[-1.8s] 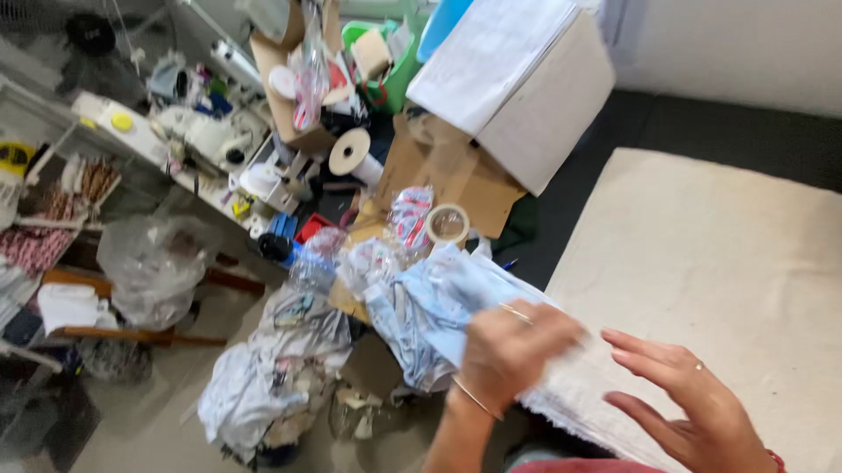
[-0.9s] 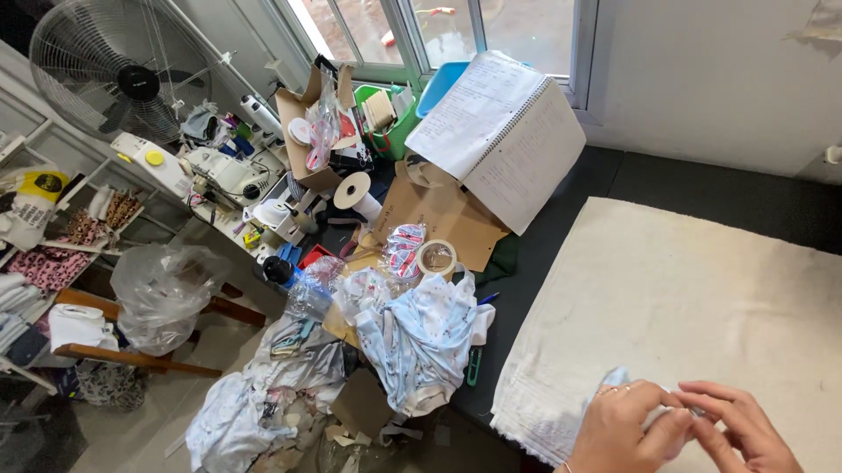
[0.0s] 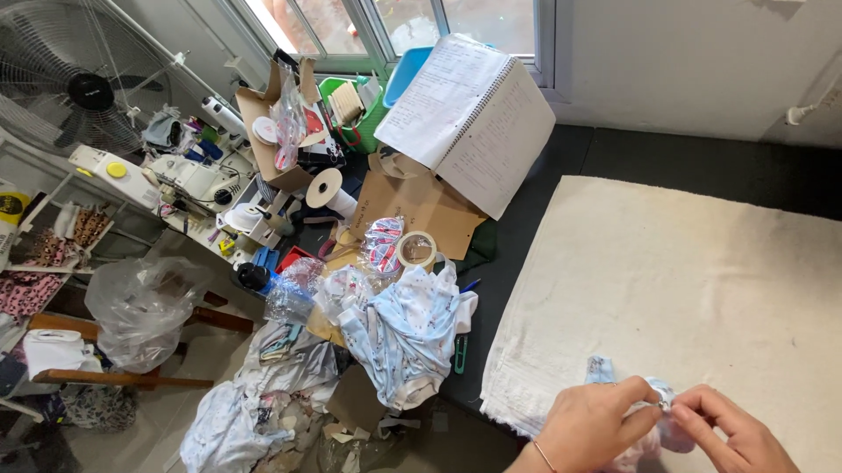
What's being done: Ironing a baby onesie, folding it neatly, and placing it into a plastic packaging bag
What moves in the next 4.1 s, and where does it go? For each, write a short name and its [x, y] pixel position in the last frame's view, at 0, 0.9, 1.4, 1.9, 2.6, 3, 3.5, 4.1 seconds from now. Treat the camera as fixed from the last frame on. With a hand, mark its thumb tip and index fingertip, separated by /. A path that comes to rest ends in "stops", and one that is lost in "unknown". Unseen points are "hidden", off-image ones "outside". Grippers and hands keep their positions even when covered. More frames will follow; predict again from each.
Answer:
light blue printed baby onesie: [647, 418] [652, 418] [700, 385] [720, 361] [744, 194] [676, 337] [663, 347] [651, 363]
left hand: [653, 412]/[649, 399] [656, 434]/[653, 443] [520, 333]/[520, 331] [592, 350]/[592, 350] [569, 180]/[569, 162] [593, 376]/[643, 364] [637, 428]/[643, 420] [606, 310]/[597, 288]
right hand: [679, 409]/[677, 427] [689, 444]/[666, 442] unknown

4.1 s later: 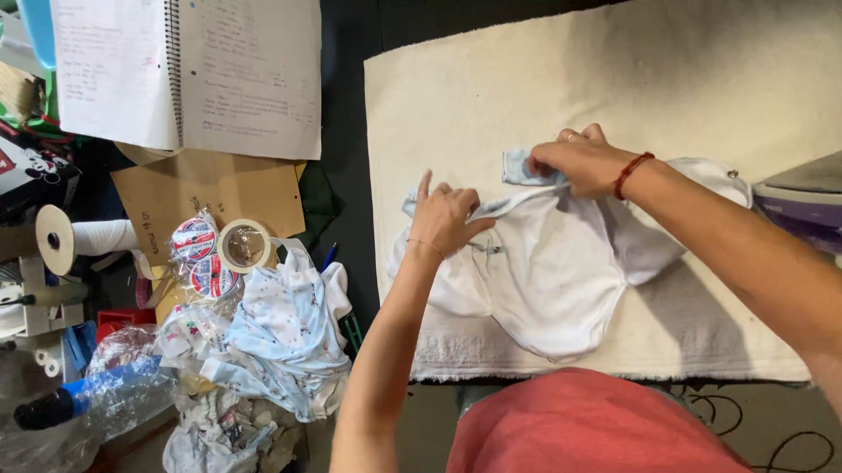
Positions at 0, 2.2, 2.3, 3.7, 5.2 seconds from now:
light blue printed baby onesie: [553, 260] [534, 246] [530, 254] [512, 245] [537, 234]
purple and white steam iron: [805, 208] [783, 235] [648, 296] [503, 246] [553, 293]
left hand: [492, 224]/[474, 203] [569, 326]/[575, 320] [501, 287]/[505, 285] [457, 267]/[461, 263] [567, 356]/[563, 335]
right hand: [576, 188]/[541, 174] [803, 235]/[808, 231] [670, 282]/[696, 280] [540, 211]/[559, 240] [572, 300]/[582, 275]

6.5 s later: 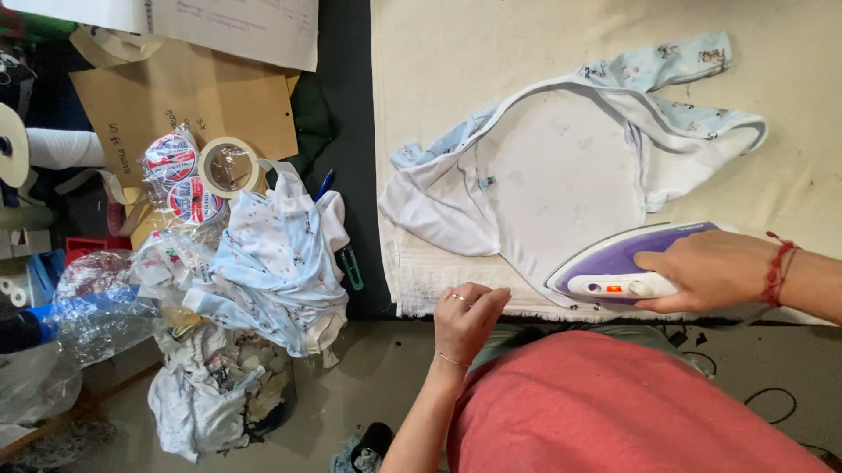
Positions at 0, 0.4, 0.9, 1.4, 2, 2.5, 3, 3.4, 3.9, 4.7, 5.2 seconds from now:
light blue printed baby onesie: [559, 177] [559, 177] [561, 181] [561, 181] [564, 183] [551, 163] [537, 160] [563, 150] [562, 152] [557, 165] [556, 164]
purple and white steam iron: [629, 269] [616, 265] [609, 279] [626, 276] [636, 233] [602, 208] [600, 139] [531, 165] [565, 219] [632, 223] outside
left hand: [503, 290]/[504, 295] [515, 272]/[520, 280] [492, 256]/[497, 261] [481, 256]/[481, 267] [489, 259]/[488, 269] [510, 120]/[513, 121] [472, 120]/[470, 110] [474, 110]/[460, 115] [461, 102]/[456, 111] [464, 102]/[458, 109] [693, 123]/[711, 117]
right hand: [644, 310]/[661, 280] [624, 301]/[646, 278] [616, 315]/[646, 293] [636, 315]/[660, 285] [648, 206]/[641, 226] [624, 185]/[608, 205] [617, 104]/[604, 133] [518, 146]/[528, 175] [558, 221]/[577, 241] [623, 214]/[631, 239] outside

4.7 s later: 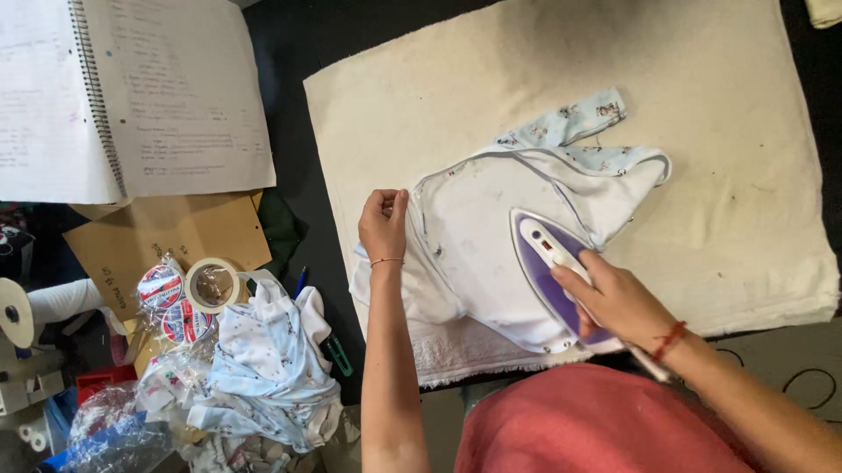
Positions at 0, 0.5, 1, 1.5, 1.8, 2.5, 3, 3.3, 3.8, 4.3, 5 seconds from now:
light blue printed baby onesie: [497, 230] [498, 228] [505, 232] [494, 241] [490, 242] [488, 246] [488, 239] [489, 238] [489, 240] [491, 246] [514, 236]
purple and white steam iron: [566, 279] [772, 232] [770, 229] [763, 224] stops
left hand: [403, 193]/[401, 198] [603, 172]/[617, 165] [434, 255]/[456, 247] [470, 284]/[489, 271] [482, 279]/[491, 268] [480, 295]/[482, 294] [482, 284]/[478, 283] [450, 284]/[452, 293] [507, 303]/[506, 294] [464, 255]/[459, 244] [490, 189]/[496, 186]
right hand: [554, 274]/[571, 292] [792, 203]/[793, 232] [792, 197]/[796, 219] [600, 285]/[602, 269] [572, 264]/[552, 260] [576, 284]/[572, 279] [574, 244]/[576, 246] [595, 237]/[592, 243] [577, 281]/[569, 284] [560, 161]/[542, 144] [637, 342]/[621, 327]

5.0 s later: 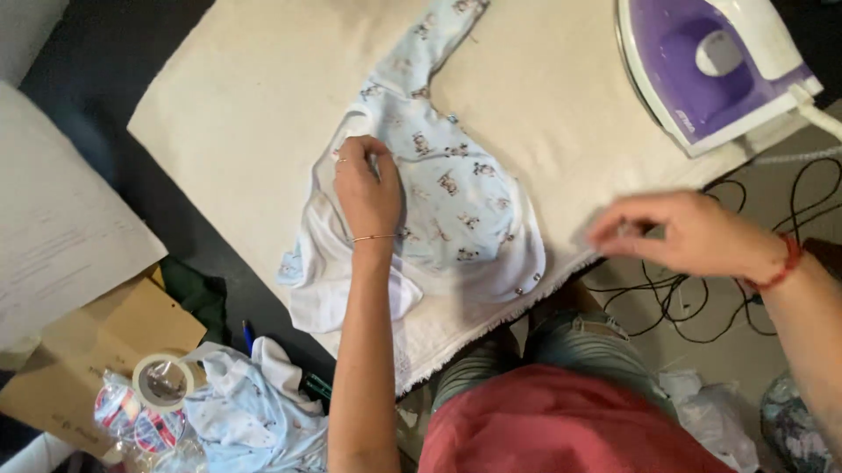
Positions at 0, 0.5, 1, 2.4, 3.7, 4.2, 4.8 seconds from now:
light blue printed baby onesie: [428, 197] [425, 188] [418, 216] [355, 252] [355, 252] [371, 237] [382, 235]
purple and white steam iron: [710, 63] [710, 63] [710, 63] [377, 208] [413, 232] [416, 241] [485, 189]
left hand: [376, 157]/[381, 151] [374, 153]/[370, 122] [367, 122]/[353, 114] [341, 316]/[337, 313] [348, 321]/[344, 321] [390, 291]/[393, 296] [391, 290]/[390, 301]
right hand: [604, 255]/[581, 245] [613, 345]/[623, 361] [692, 72]/[738, 0] [394, 184]/[388, 128] [459, 232]/[408, 222] [456, 238]/[407, 233] [555, 188]/[494, 216]

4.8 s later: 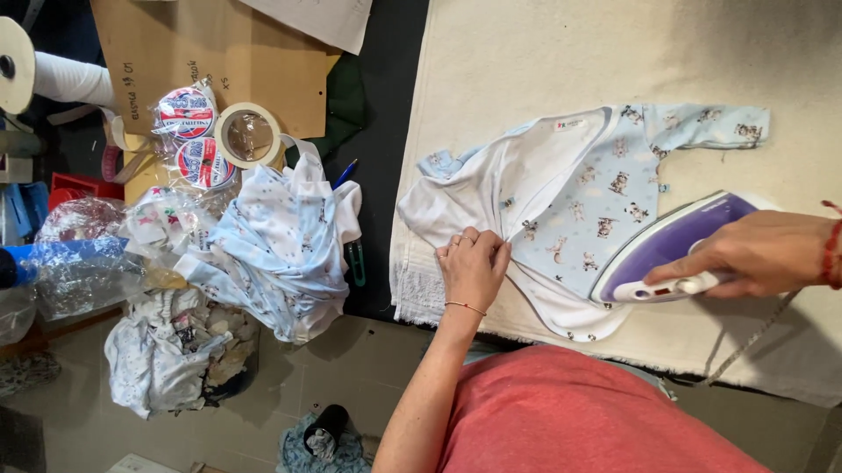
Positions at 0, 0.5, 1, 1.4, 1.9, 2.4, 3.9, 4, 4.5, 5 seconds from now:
light blue printed baby onesie: [559, 208] [560, 211] [555, 215] [554, 219] [556, 219] [581, 225] stops
purple and white steam iron: [678, 252] [632, 214] [622, 217] [644, 202] [638, 220] [820, 244] [753, 136] [766, 134] [814, 130] outside
left hand: [506, 246]/[497, 252] [507, 245]/[499, 255] [507, 245]/[498, 253] [505, 244]/[496, 252] [507, 244]/[498, 254] [601, 182]/[599, 162] [627, 120]/[608, 122] [626, 120]/[609, 122] [625, 125]/[610, 121] [464, 251]/[465, 244]
right hand: [711, 295]/[644, 272] [637, 235]/[610, 193] [633, 245]/[598, 211] [643, 206]/[636, 157] [637, 222]/[631, 177] [823, 230]/[835, 181] [776, 154]/[723, 113] [772, 145]/[737, 99] [814, 113]/[810, 61] outside

